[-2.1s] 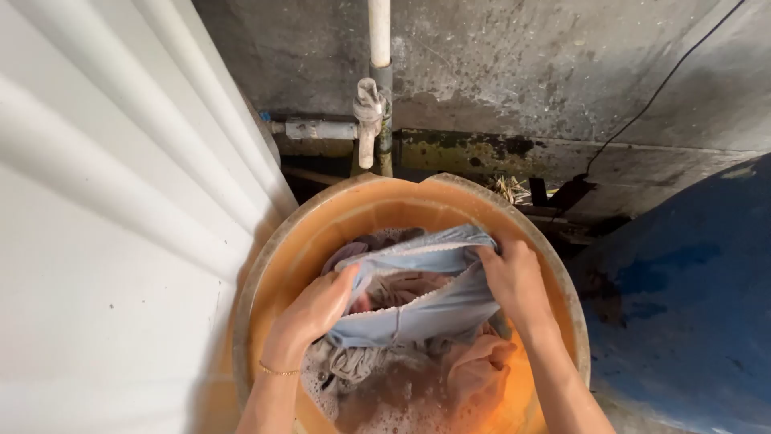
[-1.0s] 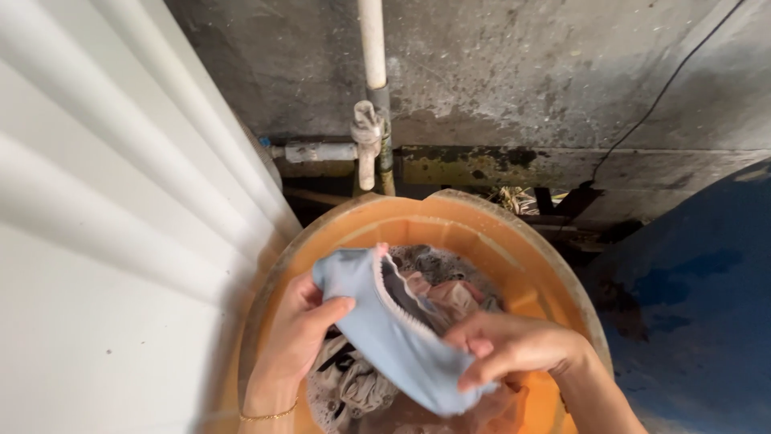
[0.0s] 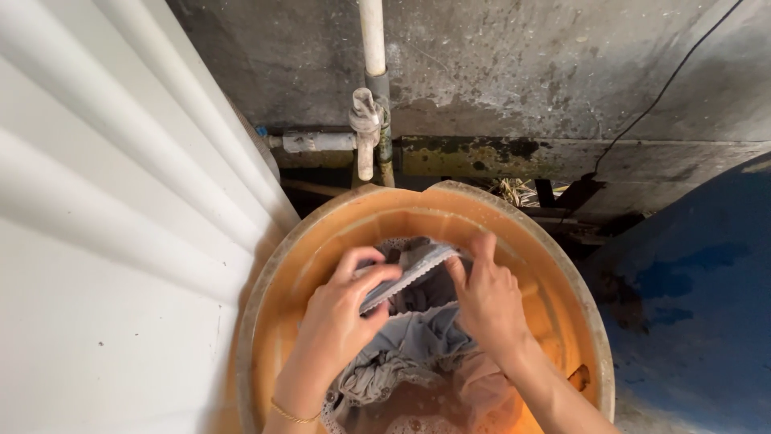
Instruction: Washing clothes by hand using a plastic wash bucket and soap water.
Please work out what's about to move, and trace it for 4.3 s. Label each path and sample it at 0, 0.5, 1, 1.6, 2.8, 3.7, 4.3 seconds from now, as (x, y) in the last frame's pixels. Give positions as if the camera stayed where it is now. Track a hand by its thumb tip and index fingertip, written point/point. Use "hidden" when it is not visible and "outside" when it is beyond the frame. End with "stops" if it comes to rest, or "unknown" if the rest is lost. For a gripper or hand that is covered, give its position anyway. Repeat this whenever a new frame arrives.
light blue lace-trimmed underwear: (410, 307) (404, 306) (417, 305) (394, 407) (400, 422) stops
blue-gray lace-trimmed underwear: hidden hidden hidden (422, 257) (441, 264) (414, 269) (401, 258)
pale peach garment: (447, 288) (447, 288) (447, 288) (447, 288) (428, 367) (430, 382) (430, 382)
left hand: (387, 305)/(393, 279) (320, 275)/(329, 268) (355, 288)/(382, 284) outside/(369, 413) (384, 335)/(386, 315) (384, 251)/(393, 242) (334, 261)/(323, 259)
right hand: (449, 260)/(475, 251) (474, 261)/(455, 270) (468, 248)/(446, 255) (422, 425)/(407, 400) (469, 293)/(466, 272) (447, 274)/(428, 250) (464, 234)/(457, 246)

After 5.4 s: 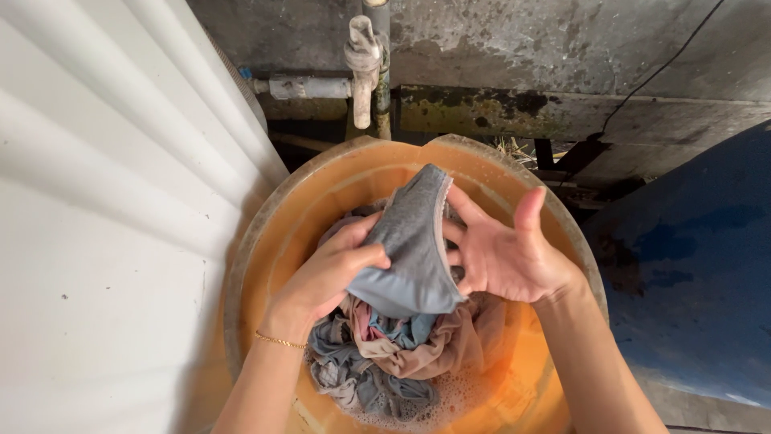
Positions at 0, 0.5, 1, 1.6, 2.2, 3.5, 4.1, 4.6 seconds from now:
blue-gray lace-trimmed underwear: (412, 247) (413, 273) (432, 235) (415, 253) (425, 285) (455, 322) stops
black garment: hidden hidden hidden hidden hidden (394, 270) (433, 224) (411, 240)
left hand: (389, 256)/(408, 221) (412, 306)/(428, 313) (357, 217)/(384, 230) (392, 215)/(407, 233) (410, 312)/(406, 257) (381, 347)/(372, 261) (399, 227)/(396, 241) (402, 230)/(401, 235)
right hand: (544, 192)/(425, 180) (410, 297)/(385, 264) (505, 180)/(481, 202) (411, 227)/(410, 260) (447, 276)/(442, 227) (403, 285)/(406, 278) (539, 154)/(525, 161) (432, 254)/(424, 207)

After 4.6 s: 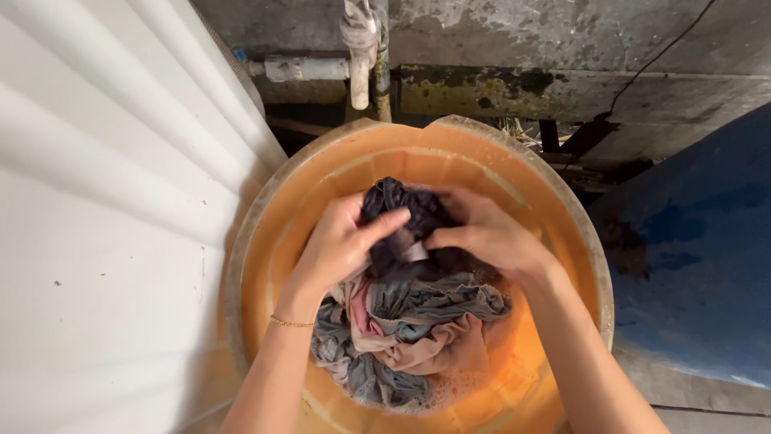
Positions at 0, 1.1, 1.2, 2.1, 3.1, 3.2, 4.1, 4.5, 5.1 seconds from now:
black garment: (407, 229) (432, 251) (445, 255) stops
bright pink underwear: hidden (359, 243) (361, 247) (411, 223) (411, 219) (409, 214) (433, 218) (430, 201) (421, 191)
left hand: (401, 218)/(400, 224) (366, 255)/(367, 243) (369, 271)/(351, 229) (388, 208)/(373, 191) (339, 218)/(362, 207) (340, 228)/(358, 194) (322, 202)/(343, 206) (407, 242)/(395, 200) (377, 180)/(375, 186)
right hand: (432, 243)/(423, 194) (411, 284)/(400, 267) (424, 297)/(419, 274) (458, 181)/(459, 188) (476, 226)/(464, 203) (481, 218)/(466, 210) (545, 156)/(535, 160) (482, 157)/(453, 153) (446, 171)/(477, 139)

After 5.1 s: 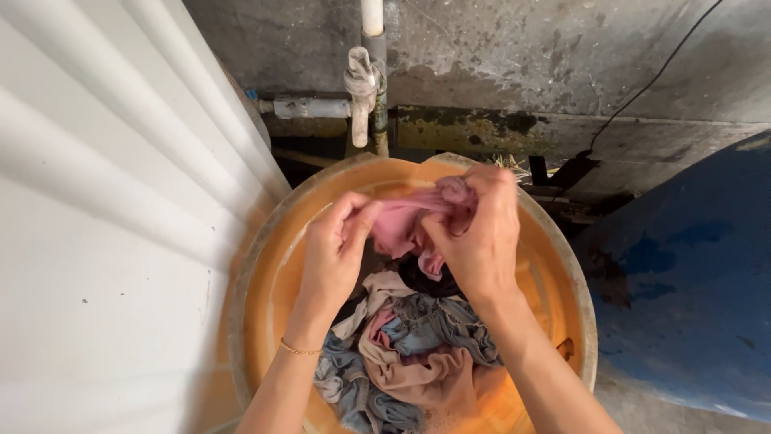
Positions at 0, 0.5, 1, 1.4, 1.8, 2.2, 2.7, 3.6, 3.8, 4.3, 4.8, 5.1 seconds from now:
bright pink underwear: (416, 223) (411, 239) (402, 206) (406, 220) (400, 247) (393, 241) (404, 256) (390, 274) (401, 269) (404, 260) (411, 310) (413, 285)
left hand: (376, 213)/(373, 217) (380, 239)/(359, 206) (343, 213)/(367, 182) (355, 233)/(373, 199) (370, 223)/(373, 234) (375, 241)/(387, 204) (385, 236)/(402, 239) (358, 240)/(373, 239) (364, 228)/(383, 227) (391, 226)/(407, 244) (412, 258)/(423, 263) (408, 241)/(418, 251)
right hand: (438, 205)/(467, 178) (434, 216)/(449, 196) (456, 212)/(430, 178) (466, 218)/(455, 167) (444, 252)/(443, 225) (437, 225)/(426, 245) (446, 200)/(432, 209) (414, 264)/(430, 263) (442, 250)/(422, 255) (416, 251)/(423, 264) (393, 271)/(399, 258) (414, 233)/(428, 240)

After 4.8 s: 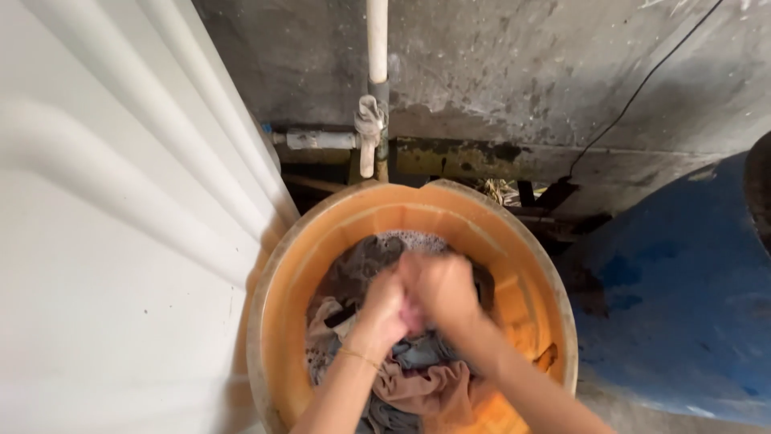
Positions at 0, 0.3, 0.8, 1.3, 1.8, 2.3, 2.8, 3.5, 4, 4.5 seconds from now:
bright pink underwear: (411, 311) (412, 289) (433, 241) (406, 241) (413, 259) (402, 263) (401, 254) (399, 269) (406, 257) (404, 253)
left hand: (412, 265)/(421, 269) (408, 249)/(417, 259) (404, 259)/(410, 230) (402, 253)/(395, 197) (416, 259)/(430, 233) (363, 269)/(359, 221) (372, 267)/(369, 220) (367, 272)/(374, 258) (396, 257)/(401, 249) (390, 228)/(392, 240)
right hand: (396, 275)/(400, 264) (413, 242)/(426, 249) (484, 197)/(450, 206) (439, 218)/(435, 222) (421, 232)/(433, 218) (442, 227)/(436, 225) (441, 225)/(431, 221) (431, 276)/(419, 266) (413, 277)/(411, 255) (421, 222)/(407, 220)

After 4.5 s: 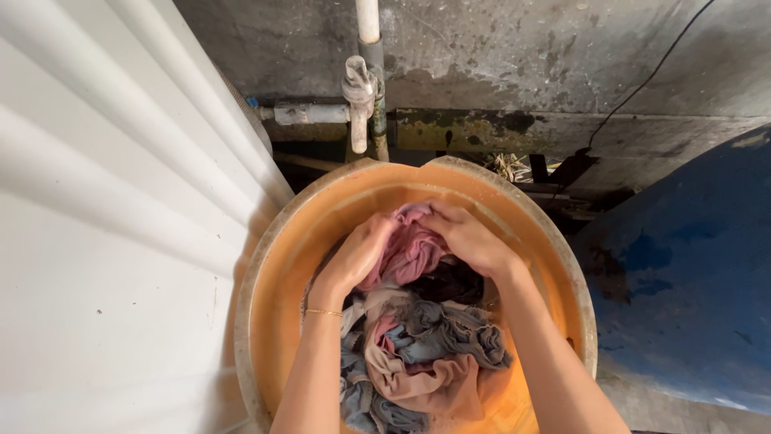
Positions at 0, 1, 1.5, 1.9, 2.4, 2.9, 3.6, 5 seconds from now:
pale peach garment: (424, 381) (415, 346) (407, 335) (442, 302) (549, 211) (411, 325) (403, 277) (417, 280)
left hand: (390, 221)/(394, 232) (367, 344)/(356, 281) (367, 271)/(366, 240) (450, 311)/(415, 245) (344, 115)/(348, 76) (410, 368)/(358, 285) (392, 283)/(381, 262) (384, 271)/(383, 257)
right hand: (425, 214)/(410, 211) (422, 252)/(423, 235) (400, 311)/(410, 283) (470, 139)/(455, 174) outside (439, 313)/(438, 271) (423, 268)/(403, 230) (440, 312)/(428, 279)

